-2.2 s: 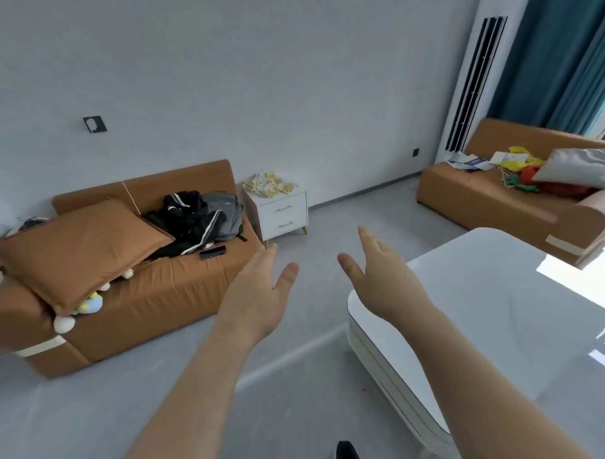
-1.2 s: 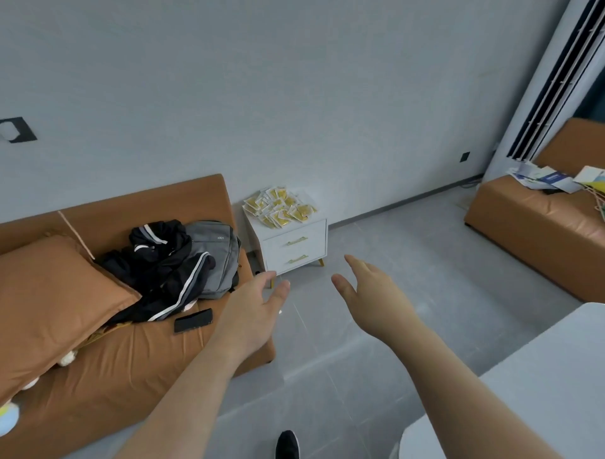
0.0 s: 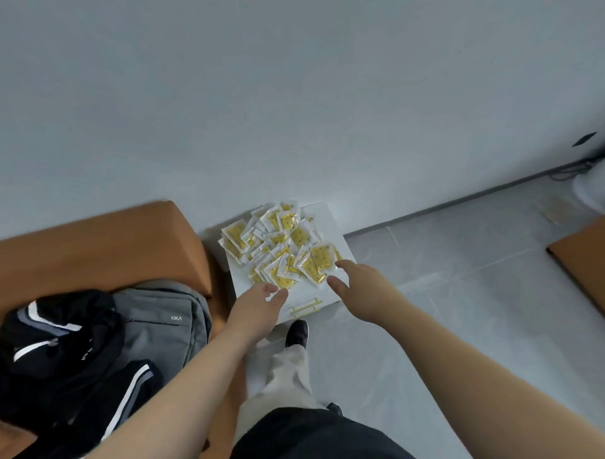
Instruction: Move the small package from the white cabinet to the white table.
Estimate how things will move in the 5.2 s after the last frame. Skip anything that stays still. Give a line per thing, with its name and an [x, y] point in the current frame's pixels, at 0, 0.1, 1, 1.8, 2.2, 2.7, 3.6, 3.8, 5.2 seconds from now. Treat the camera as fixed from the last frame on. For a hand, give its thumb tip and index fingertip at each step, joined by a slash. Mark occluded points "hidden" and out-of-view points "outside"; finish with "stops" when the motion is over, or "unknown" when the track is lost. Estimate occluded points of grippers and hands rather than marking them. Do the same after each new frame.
bunch of yellow packets: [277, 270] [277, 270] [277, 270] [277, 272] [277, 273] [274, 274] [270, 274] [268, 275] [304, 195]
bunch of yellow packets: [318, 261] [318, 261] [318, 261] [316, 262] [315, 261] [317, 261] [315, 263] [312, 266] [386, 203]
left hand: [284, 287]/[278, 288] [280, 267]/[274, 272] [280, 265]/[249, 270] [277, 262]/[261, 274] [279, 264]/[267, 269] [273, 267]/[266, 269] [266, 268]/[261, 269] [265, 269]/[259, 269] [298, 180]/[295, 181]
right hand: [330, 275]/[337, 260] [323, 254]/[331, 243] [316, 262]/[339, 247] [305, 266]/[331, 260] [304, 264]/[325, 261] [307, 265]/[325, 262] [305, 261]/[323, 261] [309, 260]/[320, 264] [388, 200]/[388, 201]

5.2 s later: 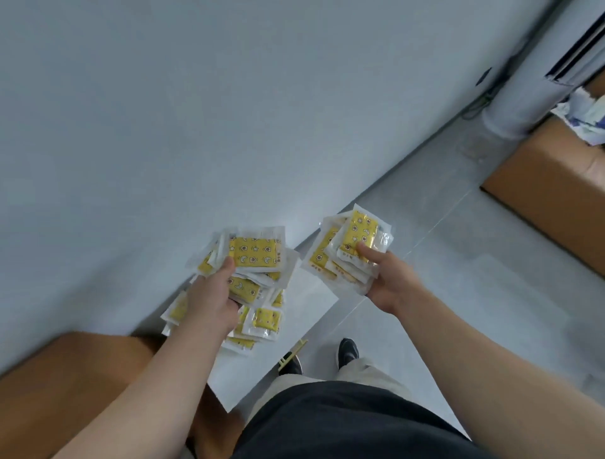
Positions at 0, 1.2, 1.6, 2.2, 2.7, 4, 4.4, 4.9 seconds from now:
bunch of yellow packets: [248, 264] outside outside outside outside outside outside outside
bunch of yellow packets: [350, 248] outside outside outside outside outside outside outside
left hand: [234, 258]/[231, 256] outside outside outside outside outside outside outside
right hand: [353, 249]/[351, 244] outside outside outside outside outside outside outside

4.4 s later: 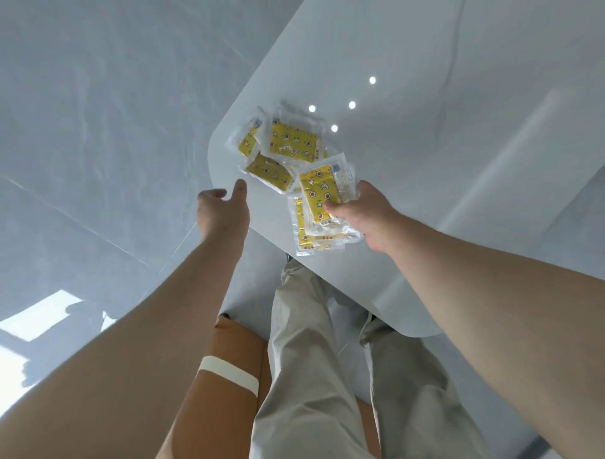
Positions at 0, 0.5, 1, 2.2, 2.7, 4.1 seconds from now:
bunch of yellow packets: [322, 203] [310, 191] [361, 215] hidden hidden hidden
left hand: [239, 177]/[225, 190] [242, 220]/[237, 226] [334, 200]/[323, 206] outside outside outside
right hand: [322, 202]/[338, 193] [314, 193]/[350, 178] [452, 210]/[455, 221] outside outside outside

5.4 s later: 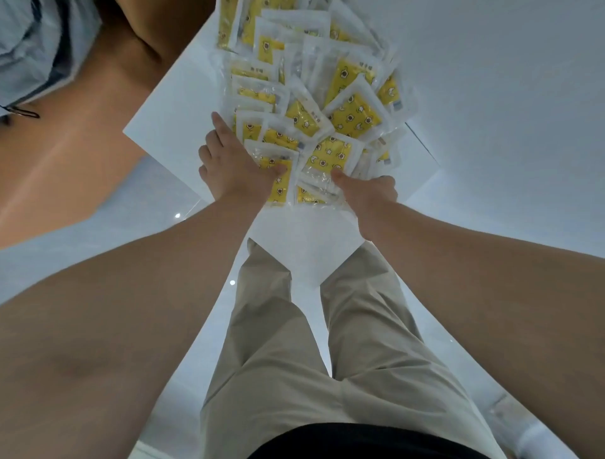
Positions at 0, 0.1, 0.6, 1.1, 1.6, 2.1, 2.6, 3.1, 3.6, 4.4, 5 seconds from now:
bunch of yellow packets: [269, 156] [270, 159] [265, 164] [256, 162] [248, 160] [243, 144] [125, 253] outside outside outside outside
bunch of yellow packets: [326, 167] [325, 167] [325, 165] [330, 178] [364, 179] [485, 199] outside outside outside outside outside
left hand: [286, 164]/[210, 116] [287, 164]/[221, 125] [278, 153]/[242, 148] [269, 162]/[251, 151] [263, 155]/[245, 144] [264, 135]/[243, 108] [163, 227]/[139, 173] outside outside outside outside
right hand: [331, 163]/[368, 182] [328, 164]/[361, 182] [326, 162]/[345, 183] [333, 181]/[338, 180] [370, 185]/[371, 182] [461, 205]/[455, 190] [536, 185]/[515, 152] [320, 409]/[295, 364] outside outside outside

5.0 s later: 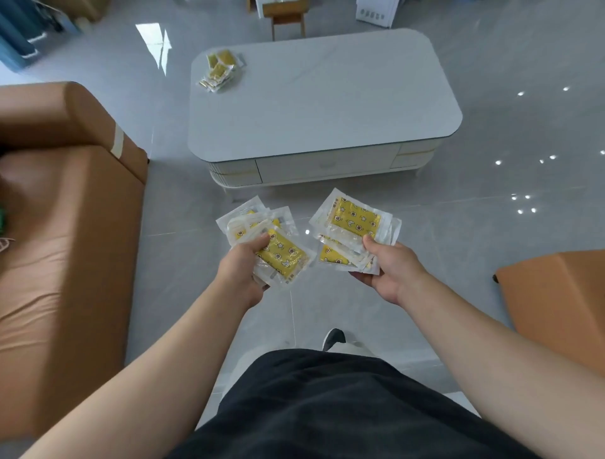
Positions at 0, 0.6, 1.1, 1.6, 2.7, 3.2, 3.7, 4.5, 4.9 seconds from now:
bunch of yellow packets: [268, 242] [249, 167] [246, 103] [249, 64] hidden [249, 68] stops
bunch of yellow packets: [354, 230] [327, 142] [311, 80] [306, 31] [271, 77] [260, 77] [243, 77] [245, 71] [245, 71]
left hand: [275, 241]/[270, 238] [252, 155]/[248, 156] [249, 83]/[245, 87] [254, 40]/[250, 48] unknown
right hand: [361, 238]/[360, 235] [333, 152]/[333, 151] [317, 90]/[318, 92] [310, 39]/[312, 39] [276, 77]/[278, 78] [265, 75]/[266, 76] [246, 71]/[259, 65] [283, 31]/[285, 34] [335, 46]/[335, 50]

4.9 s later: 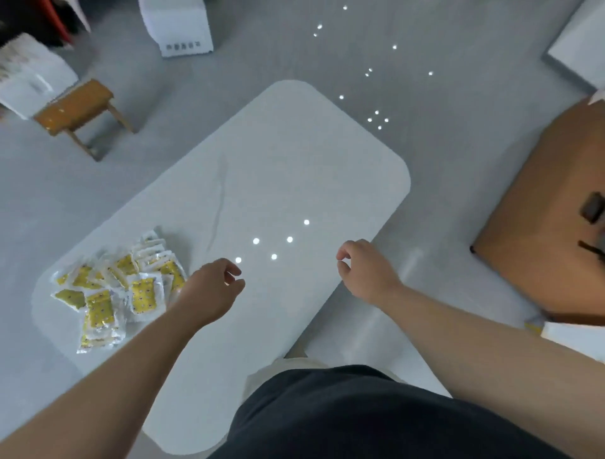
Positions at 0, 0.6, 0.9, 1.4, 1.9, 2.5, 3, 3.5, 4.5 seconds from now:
left hand: [240, 278]/[238, 273] [518, 385]/[510, 381] outside outside outside outside outside outside outside
right hand: [343, 262]/[340, 260] [578, 455]/[567, 447] outside outside outside outside outside outside outside

